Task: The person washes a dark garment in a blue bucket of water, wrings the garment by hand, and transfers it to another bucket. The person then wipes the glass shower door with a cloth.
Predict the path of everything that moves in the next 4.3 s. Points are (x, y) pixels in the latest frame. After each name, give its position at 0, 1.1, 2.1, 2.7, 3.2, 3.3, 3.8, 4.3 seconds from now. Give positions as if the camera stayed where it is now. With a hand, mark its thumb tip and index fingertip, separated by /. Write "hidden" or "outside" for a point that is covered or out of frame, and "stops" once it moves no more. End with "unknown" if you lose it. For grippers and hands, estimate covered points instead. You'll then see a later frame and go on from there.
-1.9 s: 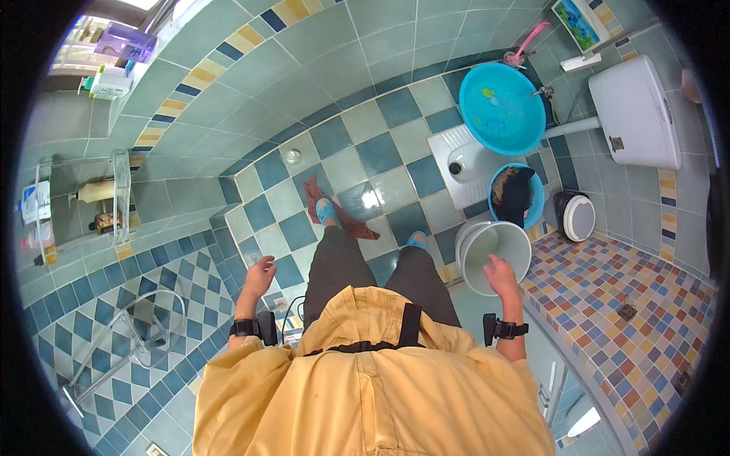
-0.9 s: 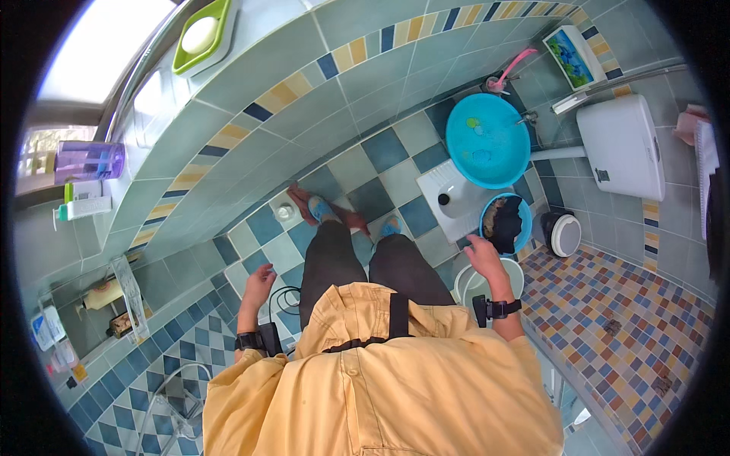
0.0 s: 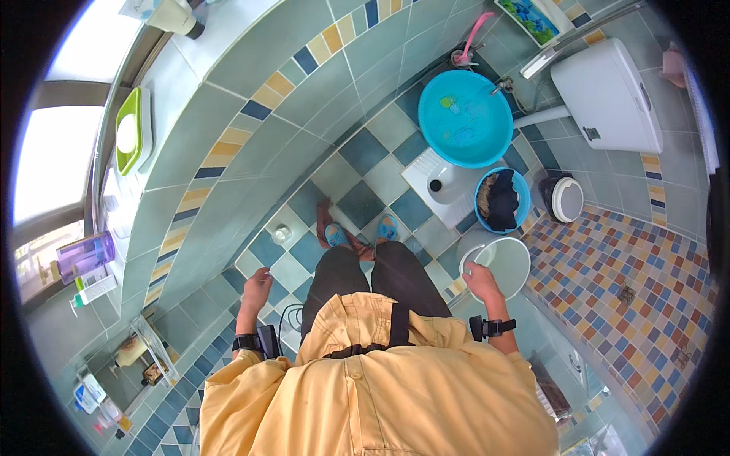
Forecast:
left hand: (271, 278)/(268, 269) (276, 241)/(275, 231) (299, 214)/(300, 205) (357, 253)/(356, 241) (321, 252)/(321, 242) (315, 241)/(315, 231) (274, 193)/(275, 187) (308, 215)/(311, 204)
right hand: (466, 273)/(468, 263) (475, 278)/(479, 270) (460, 307)/(466, 300) (479, 344)/(485, 337) (473, 328)/(479, 320) (470, 320)/(475, 313) (437, 315)/(445, 309) (429, 358)/(438, 353)

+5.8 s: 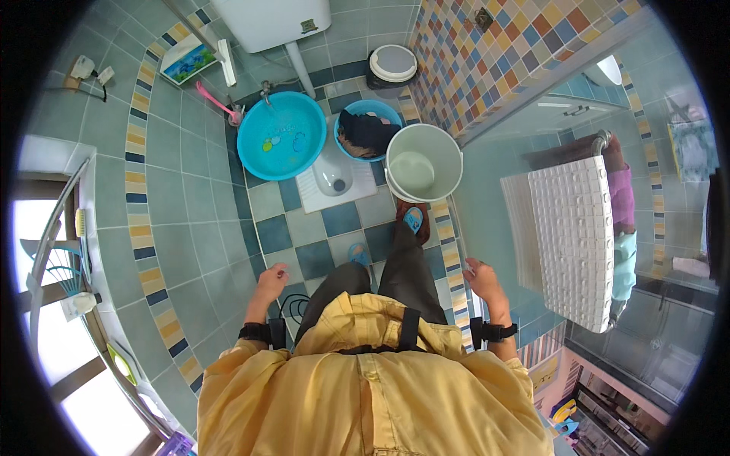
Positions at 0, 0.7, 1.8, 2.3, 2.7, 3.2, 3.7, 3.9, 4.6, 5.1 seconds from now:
left hand: (288, 275)/(285, 266) (284, 293)/(282, 287) (371, 361)/(364, 357) (356, 395)/(351, 392) (362, 402)/(357, 399) (371, 404)/(367, 402) (386, 395)/(382, 393) (395, 386)/(392, 384) (427, 372)/(424, 373) (395, 372)/(392, 372)
right hand: (466, 272)/(469, 260) (455, 254)/(457, 242) (462, 209)/(455, 197) (405, 287)/(398, 274) (365, 294)/(357, 283) (386, 298)/(380, 288) (384, 263)/(376, 255) (367, 240)/(358, 233) (336, 243)/(326, 241) (306, 228)/(296, 224)

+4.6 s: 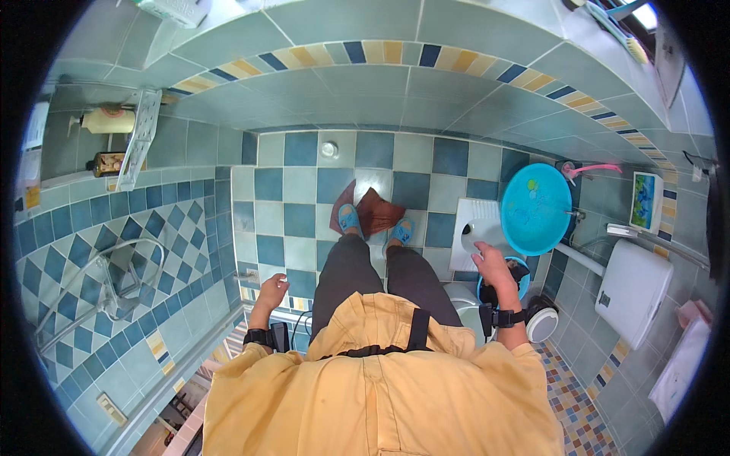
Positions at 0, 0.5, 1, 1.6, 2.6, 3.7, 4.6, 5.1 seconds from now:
small clear plastic jar: (328, 149) (328, 149) (328, 149) (328, 149) (328, 149) (326, 177) (282, 219) (260, 258)
left hand: (288, 284)/(284, 276) (294, 248)/(291, 240) (295, 253)/(291, 247) (293, 275)/(290, 268) (361, 333)/(360, 332) (349, 333)/(349, 333) (396, 349)/(396, 348) (376, 363)/(376, 360)
right hand: (475, 256)/(477, 243) (500, 235)/(503, 222) (470, 209)/(473, 196) (433, 232)/(434, 218) (354, 174)/(345, 151) (339, 176)/(325, 159) (295, 212)/(268, 202) (272, 254)/(245, 244)

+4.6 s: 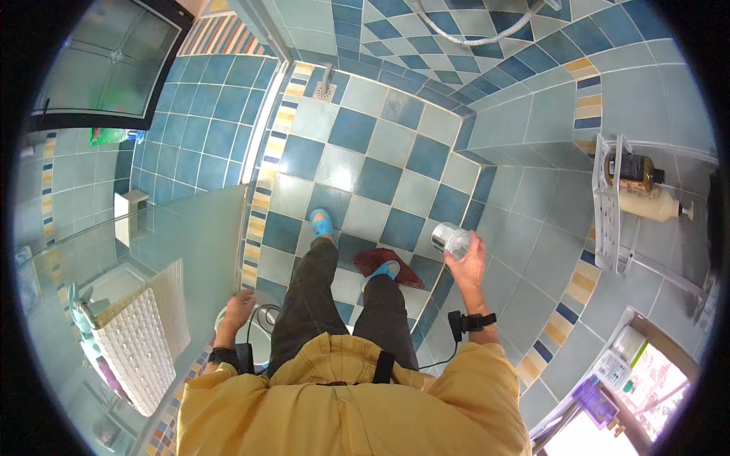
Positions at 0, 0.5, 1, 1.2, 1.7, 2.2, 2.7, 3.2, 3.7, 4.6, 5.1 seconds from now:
small clear plastic jar: (452, 239) (433, 207) (403, 196) (412, 188) (451, 159) (462, 131) (472, 137) (453, 128) (392, 82) (347, 52) (365, 52)
left hand: (254, 299)/(252, 292) (232, 274)/(232, 267) (233, 281)/(233, 273) (238, 284)/(237, 277) (267, 289)/(263, 283) (300, 281)/(294, 274) (298, 281)/(291, 274) (282, 280)/(276, 274) (229, 248)/(228, 245) (252, 257)/(249, 255) (245, 242)/(242, 240)
right hand: (450, 251)/(474, 230) (426, 223)/(454, 197) (401, 211)/(424, 180) (411, 205)/(430, 172) (454, 169)/(471, 138) (468, 142)/(481, 110) (477, 145)/(490, 116) (460, 138)/(470, 108) (388, 85)/(396, 53) (348, 53)/(345, 23) (366, 53)/(362, 24)

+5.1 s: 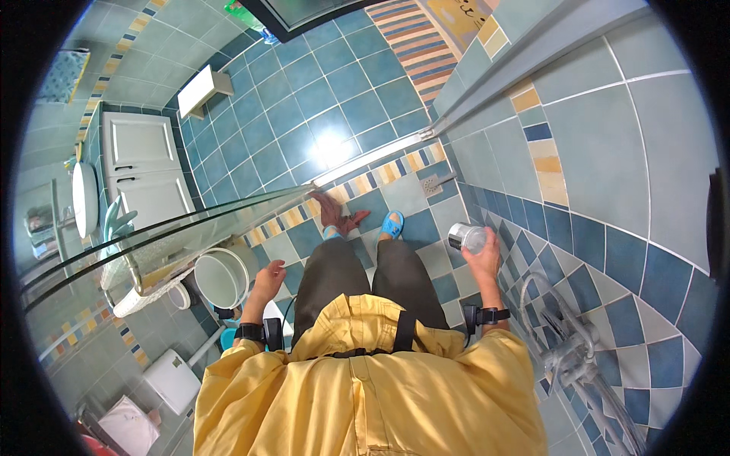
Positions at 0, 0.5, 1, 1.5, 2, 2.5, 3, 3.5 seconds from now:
small clear plastic jar: (467, 238) (450, 230) (430, 245) (405, 258) (414, 190) (396, 66) outside outside
left hand: (284, 272)/(281, 263) (284, 301)/(281, 294) (287, 325)/(285, 318) (287, 336)/(285, 329) (295, 269)/(292, 261) (274, 139)/(271, 128) (264, 1)/outside outside
right hand: (465, 249)/(487, 228) (450, 241)/(469, 217) (432, 256)/(446, 231) (410, 269)/(419, 239) (420, 199)/(427, 162) (403, 82)/(409, 49) outside outside

